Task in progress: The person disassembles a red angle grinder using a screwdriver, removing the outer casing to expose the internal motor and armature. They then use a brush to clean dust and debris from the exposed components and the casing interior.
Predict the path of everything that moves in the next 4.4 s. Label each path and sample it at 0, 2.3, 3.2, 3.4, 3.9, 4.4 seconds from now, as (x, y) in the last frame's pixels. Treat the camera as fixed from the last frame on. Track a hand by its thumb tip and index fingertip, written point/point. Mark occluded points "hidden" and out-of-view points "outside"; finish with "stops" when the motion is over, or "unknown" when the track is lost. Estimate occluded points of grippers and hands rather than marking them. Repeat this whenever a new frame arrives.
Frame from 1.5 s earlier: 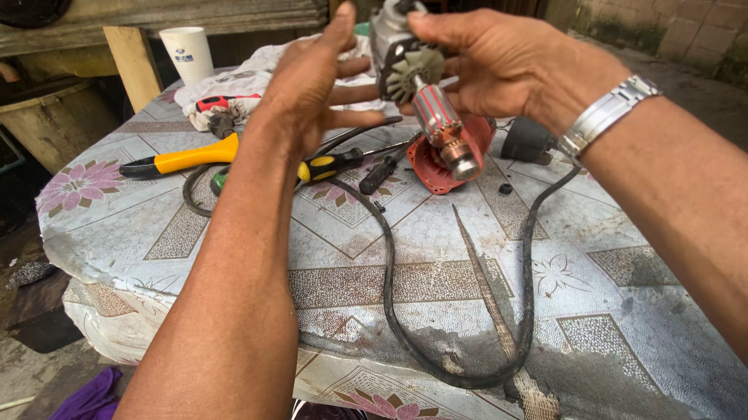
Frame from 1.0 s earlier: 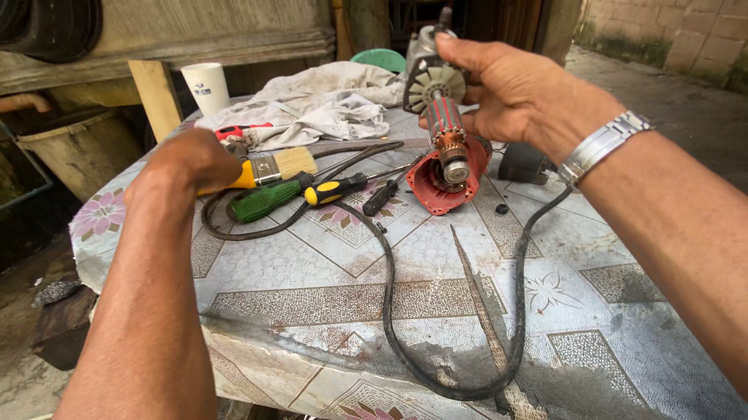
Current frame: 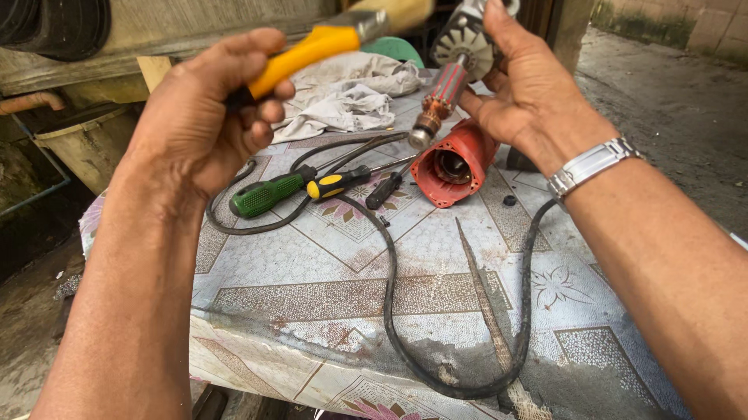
grinder armature with silver gear head: (460, 54) (469, 48) (437, 80) (422, 92) (406, 92) (414, 83)
yellow-handled paintbrush: (313, 49) (328, 34) (277, 61) (277, 13) (275, 28) (283, 26)
left hand: (259, 49)/(279, 32) outside outside/(220, 17) outside outside/(219, 11) outside/(208, 16)
right hand: (494, 7)/(479, 22) (508, 12)/(501, 13) (481, 19)/(471, 32) (461, 35)/(449, 51) (460, 30)/(434, 42) (466, 20)/(436, 26)

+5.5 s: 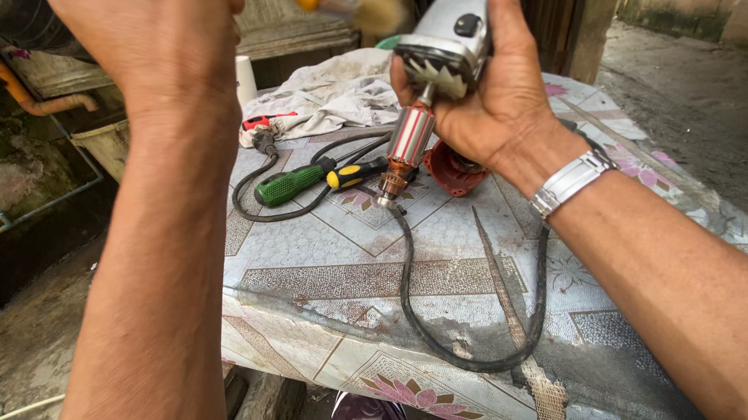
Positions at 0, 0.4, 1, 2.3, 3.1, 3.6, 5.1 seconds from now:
grinder armature with silver gear head: (430, 82) (421, 91) (420, 96) (439, 85) (462, 64) (450, 55) (450, 27)
yellow-handled paintbrush: (321, 5) (332, 1) (239, 4) outside (277, 41) (270, 41) (360, 86)
left hand: outside outside outside outside/(166, 12) outside outside/(222, 23) (352, 63)/(366, 56)
right hand: outside/(433, 4) outside/(413, 31) outside/(411, 33) outside/(424, 16) outside outside outside

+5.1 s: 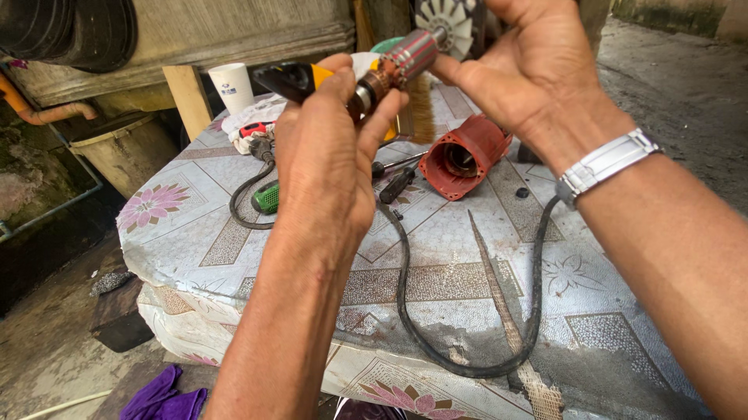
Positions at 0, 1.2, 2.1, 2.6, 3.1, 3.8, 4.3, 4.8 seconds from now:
grinder armature with silver gear head: (439, 33) (491, 26) (503, 27) (508, 49) (486, 73) (469, 93) stops
yellow-handled paintbrush: (351, 93) (299, 10) (331, 18) (333, 27) (335, 37) (327, 150) (316, 137) (302, 95)
left hand: (342, 70)/(357, 63) outside outside unknown
right hand: outside outside outside outside/(530, 3) (499, 14)/(498, 31) (474, 43)/(478, 55) stops

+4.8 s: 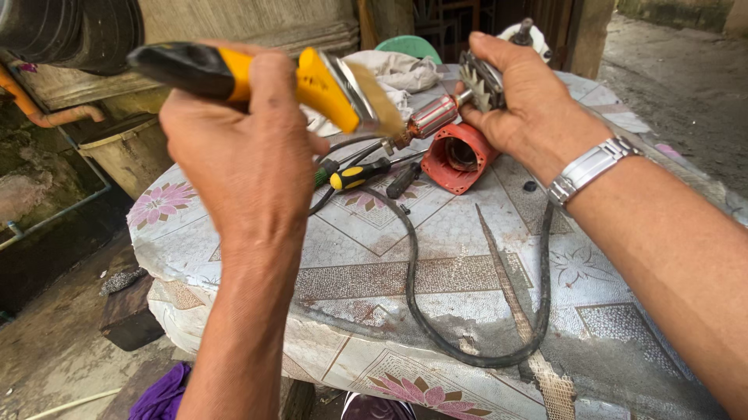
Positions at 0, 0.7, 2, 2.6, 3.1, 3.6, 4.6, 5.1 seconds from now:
grinder armature with silver gear head: (473, 91) (476, 95) (517, 61) (511, 54) (496, 63) (493, 60) (488, 59) (477, 57)
yellow-handled paintbrush: (311, 86) (330, 120) (303, 117) (333, 97) (381, 66) (380, 66) (379, 79) (367, 81)
left hand: (278, 68)/(296, 87) (292, 64)/(302, 94) (264, 95)/(277, 106) (304, 17)/(314, 39) (441, 42)/(432, 24) (434, 35)/(413, 26) (421, 88)/(404, 71) (402, 81)/(365, 95)
right hand: (479, 38)/(480, 50) (483, 39)/(486, 51) (551, 23)/(510, 50) (546, 4)/(502, 28) (537, 19)/(483, 45) (534, 12)/(498, 33) outside/(514, 23) (534, 3)/(503, 13)

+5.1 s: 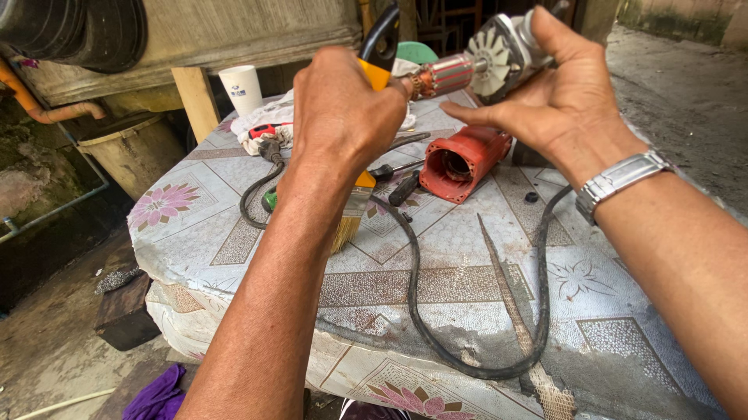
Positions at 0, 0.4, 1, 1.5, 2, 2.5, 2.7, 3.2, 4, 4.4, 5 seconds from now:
grinder armature with silver gear head: (484, 63) (484, 58) (484, 54) (494, 54) (473, 51) (466, 79) (462, 84) (459, 95) (454, 95) (451, 97) (456, 91)
yellow-handled paintbrush: (372, 84) (367, 83) (372, 84) (390, 90) (350, 161) (330, 156) (317, 161) (226, 47) (281, 49) (244, 74) (264, 66)
left hand: (407, 86)/(369, 99) (400, 84)/(360, 103) (408, 91)/(369, 100) (421, 93)/(389, 99) (393, 70)/(375, 99) (374, 44)/(359, 86) (352, 49)/(342, 87) (240, 26)/(237, 56) (271, 28)/(265, 22) (267, 54)/(258, 48) (273, 43)/(269, 36)
right hand: (542, 10)/(510, 19) outside/(507, 8) (525, 0)/(512, 4) outside (511, 17)/(486, 13) (504, 32)/(480, 41) (501, 34)/(483, 41) (490, 41)/(481, 44) (480, 43)/(471, 51) (479, 45)/(470, 54) (483, 40)/(475, 51)

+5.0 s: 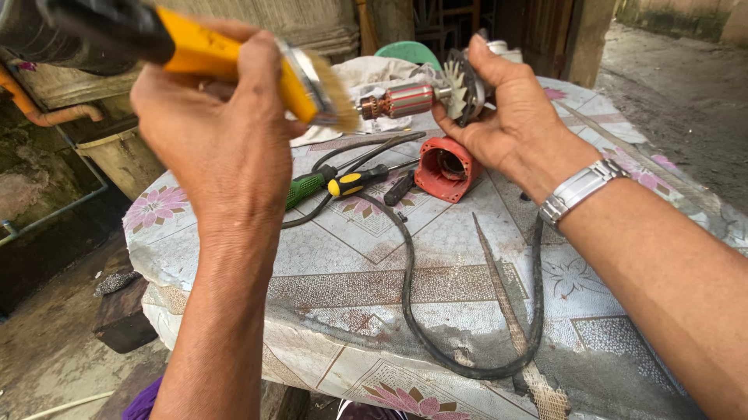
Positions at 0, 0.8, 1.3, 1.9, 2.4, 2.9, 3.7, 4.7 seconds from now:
grinder armature with silver gear head: (450, 91) (447, 93) (445, 92) (458, 85) (453, 91) (449, 91) (456, 95) (490, 40)
yellow-handled paintbrush: (257, 68) (294, 96) (247, 94) (317, 65) (284, 73) (319, 60) (279, 95) (369, 136)
left hand: (265, 44)/(262, 38) (303, 63)/(295, 57) (262, 68)/(257, 54) (317, 43)/(318, 55) (260, 51)/(262, 56) (297, 17)/(304, 46) (273, 52)/(272, 66) (397, 49)/(392, 99)
right hand: (476, 40)/(469, 51) (473, 40)/(464, 50) (470, 39)/(461, 52) (480, 35)/(468, 46) (479, 36)/(467, 46) (470, 43)/(458, 55) (486, 41)/(473, 52) outside

